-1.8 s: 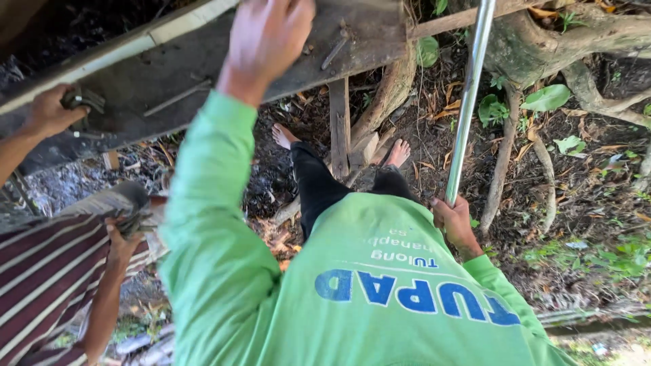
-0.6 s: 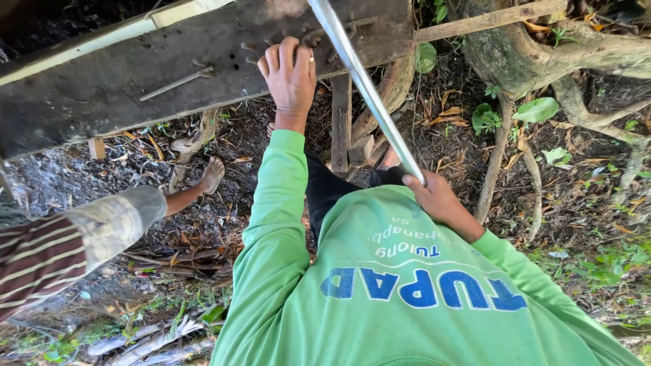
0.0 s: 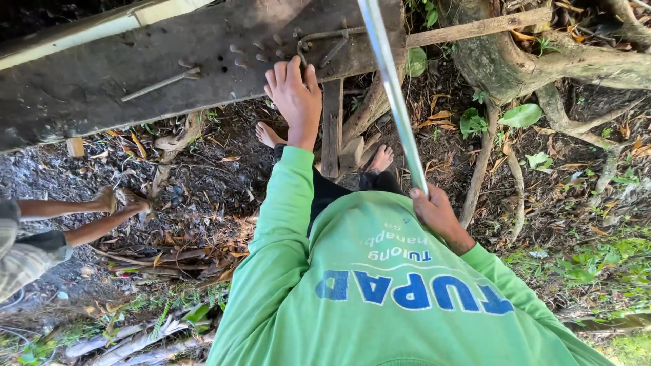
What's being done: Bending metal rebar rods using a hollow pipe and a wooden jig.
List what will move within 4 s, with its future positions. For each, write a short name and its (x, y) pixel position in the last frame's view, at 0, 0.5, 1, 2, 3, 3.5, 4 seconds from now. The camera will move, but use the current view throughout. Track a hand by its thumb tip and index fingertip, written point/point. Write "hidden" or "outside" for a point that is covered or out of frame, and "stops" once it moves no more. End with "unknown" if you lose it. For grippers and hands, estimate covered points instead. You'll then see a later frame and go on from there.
shiny hollow metal pipe: (392, 86) (404, 95) (472, 84) (511, 24) hidden hidden (366, 200)
short bent rebar rod: (325, 35) (325, 35) (357, 24) (334, 34) hidden hidden hidden
left hand: (311, 67)/(297, 59) (313, 64)/(302, 56) (327, 30)/(321, 24) (321, 33)/(316, 35) unknown
right hand: (412, 191)/(413, 201) (435, 186)/(430, 193) (519, 161)/(534, 170) (596, 36)/(629, 28) unknown

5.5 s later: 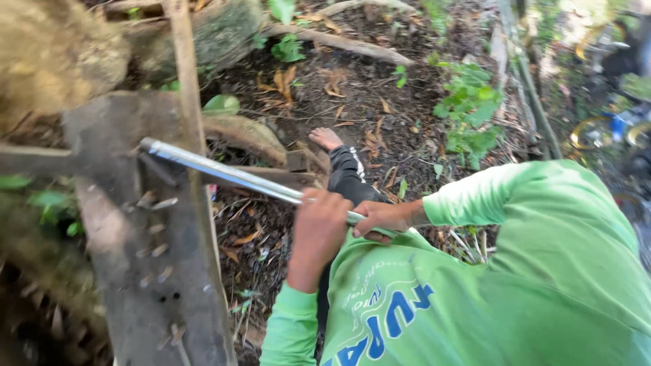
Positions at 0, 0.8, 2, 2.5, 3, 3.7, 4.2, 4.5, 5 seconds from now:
shiny hollow metal pipe: (267, 188) (323, 150) (270, 124) (249, 94) (224, 116) (240, 34) (267, 43) (242, 39) (173, 111)
short bent rebar rod: (138, 178) (124, 163) (115, 156) (107, 232) (141, 339) outside stops
short ribbed rebar rod: (183, 353) (183, 353) (183, 353) (183, 353) (183, 353) (129, 359) (139, 174) (108, 172) (123, 180)
left hand: (344, 212)/(342, 211) (289, 187)/(278, 174) (96, 201)/(88, 201) (133, 207)/(130, 223) outside outside (135, 198)/(134, 205) (100, 191)/(78, 196) (190, 88)/(169, 112)
right hand: (356, 234)/(368, 235) (414, 177)/(420, 174) (377, 146)/(382, 142) (358, 133)/(361, 128) (338, 142)/(342, 138) (356, 109)/(358, 106) (366, 102)/(373, 101) (352, 62)/(357, 58) (295, 89)/(294, 86)

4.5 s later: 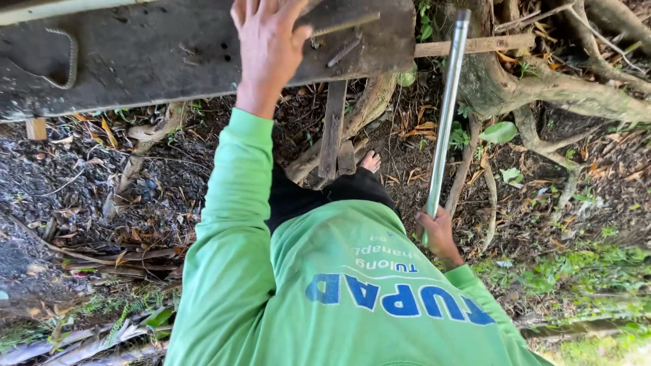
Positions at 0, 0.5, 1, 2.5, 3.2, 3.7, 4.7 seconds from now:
shiny hollow metal pipe: (446, 122) (378, 79) (306, 64) (320, 78) (489, 58) (499, 68) (489, 35)
short ribbed rebar rod: (328, 29) (320, 45) (321, 29) (328, 41) (321, 37) (330, 32) (333, 41)
left hand: (312, 20)/(307, 6) (390, 107)/(375, 83) (313, 154)/(297, 138) (322, 166)/(309, 148) (303, 41)/(298, 21) (332, 34)/(330, 32) (329, 34)/(329, 37)
right hand: (416, 214)/(418, 218) (391, 177)/(396, 172) (371, 27)/(371, 22) (377, 63)/(380, 38) (534, 113)/(546, 119) (536, 96)/(556, 94) (553, 47)/(574, 36)

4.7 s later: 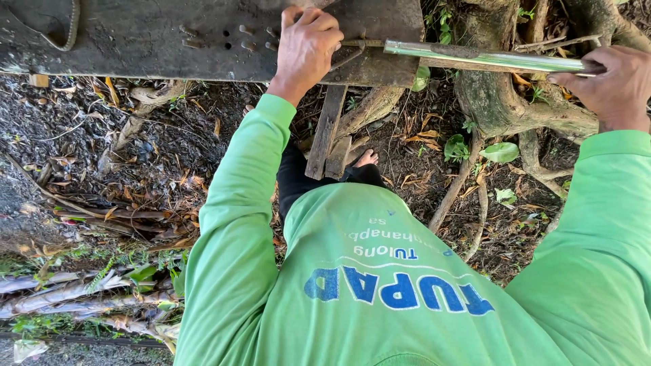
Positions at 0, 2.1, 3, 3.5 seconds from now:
shiny hollow metal pipe: (503, 60) (378, 216) (330, 145) (378, 217)
short ribbed rebar rod: (344, 43) hidden (374, 33) (383, 43)
left hand: (339, 37)/(338, 41) (377, 203)/(383, 205) (297, 189)/(296, 187) (368, 45)/(374, 23)
right hand: (564, 85)/(587, 77) (371, 237)/(375, 249) (276, 198)/(278, 207) (348, 280)/(351, 282)

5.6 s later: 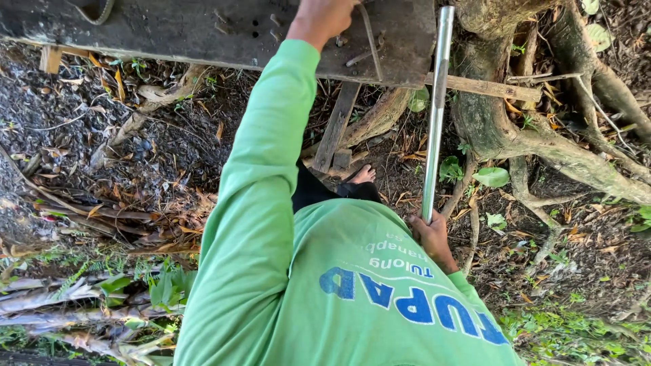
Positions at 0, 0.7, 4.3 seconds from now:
shiny hollow metal pipe: (435, 119) (429, 109) (494, 107)
short ribbed rebar rod: (366, 20) (352, 30) (369, 32)
left hand: (342, 3)/(346, 1) (331, 31)/(323, 33) (363, 21)/(363, 20)
right hand: (410, 217)/(415, 223) (410, 213)/(417, 217) (552, 150)/(568, 158)

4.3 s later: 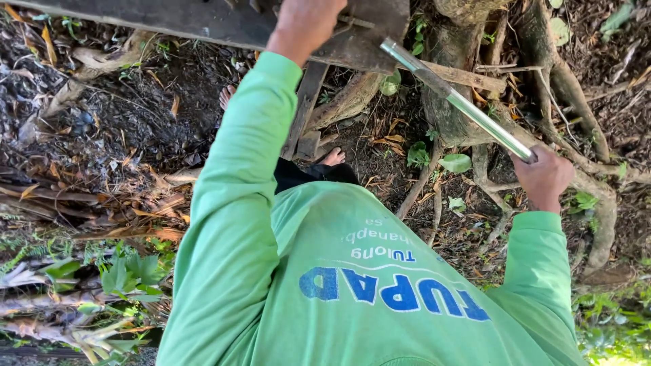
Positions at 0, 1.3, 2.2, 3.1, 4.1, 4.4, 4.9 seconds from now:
shiny hollow metal pipe: (465, 106) (440, 77) (449, 124) (301, 158) (325, 190) (400, 203) (410, 136)
right hand: (516, 152)/(529, 160) (511, 116)/(519, 127) (479, 176)/(486, 174) (264, 202)/(272, 205) (288, 260)/(289, 263) (352, 259)/(352, 266) (371, 225)/(374, 231)

